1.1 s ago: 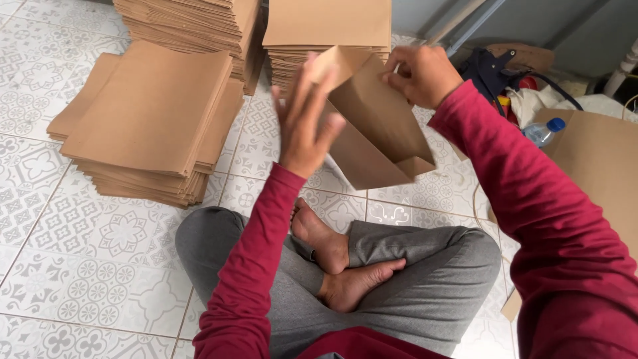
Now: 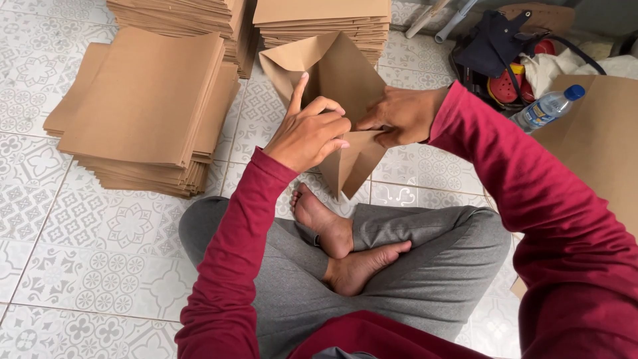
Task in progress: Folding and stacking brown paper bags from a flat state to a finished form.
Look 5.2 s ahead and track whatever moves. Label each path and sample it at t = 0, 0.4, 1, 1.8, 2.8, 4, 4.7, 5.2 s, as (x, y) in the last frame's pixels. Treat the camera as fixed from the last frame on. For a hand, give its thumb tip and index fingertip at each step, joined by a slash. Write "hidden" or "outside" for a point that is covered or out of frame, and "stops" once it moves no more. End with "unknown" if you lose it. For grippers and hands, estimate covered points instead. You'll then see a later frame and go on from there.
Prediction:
brown paper bag: (334, 100) (336, 104) (334, 102) (343, 102) (356, 93) (387, 127) (388, 134) (347, 141)
left hand: (349, 142)/(334, 137) (339, 131)/(342, 113) (340, 148)/(342, 128) (344, 149)/(338, 154) (359, 155)/(360, 148) (334, 127)/(335, 127) (337, 119)/(342, 114) (303, 176)/(312, 173)
right hand: (377, 145)/(378, 136) (381, 134)/(355, 116) (360, 149)/(355, 129) (348, 153)/(352, 151) (362, 154)/(370, 140) (354, 121)/(346, 99) (349, 103)/(365, 105) (323, 195)/(326, 194)

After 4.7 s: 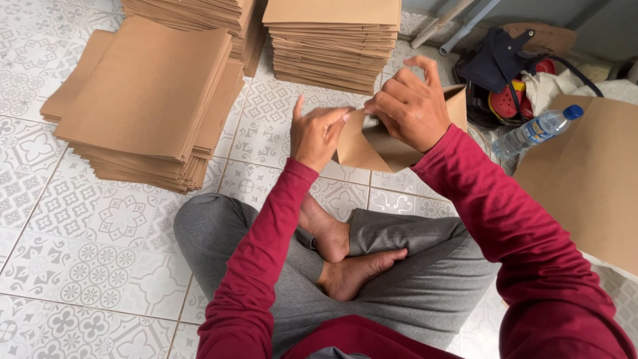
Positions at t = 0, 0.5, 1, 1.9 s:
brown paper bag: (397, 135) (352, 140) (348, 147) (347, 147)
left hand: (346, 117)/(351, 112) (306, 172)/(314, 170) (296, 181)/(305, 165) (296, 181)/(307, 174)
right hand: (361, 101)/(376, 104) (325, 191)/(329, 191) (375, 203)/(381, 181) (380, 189)/(376, 182)

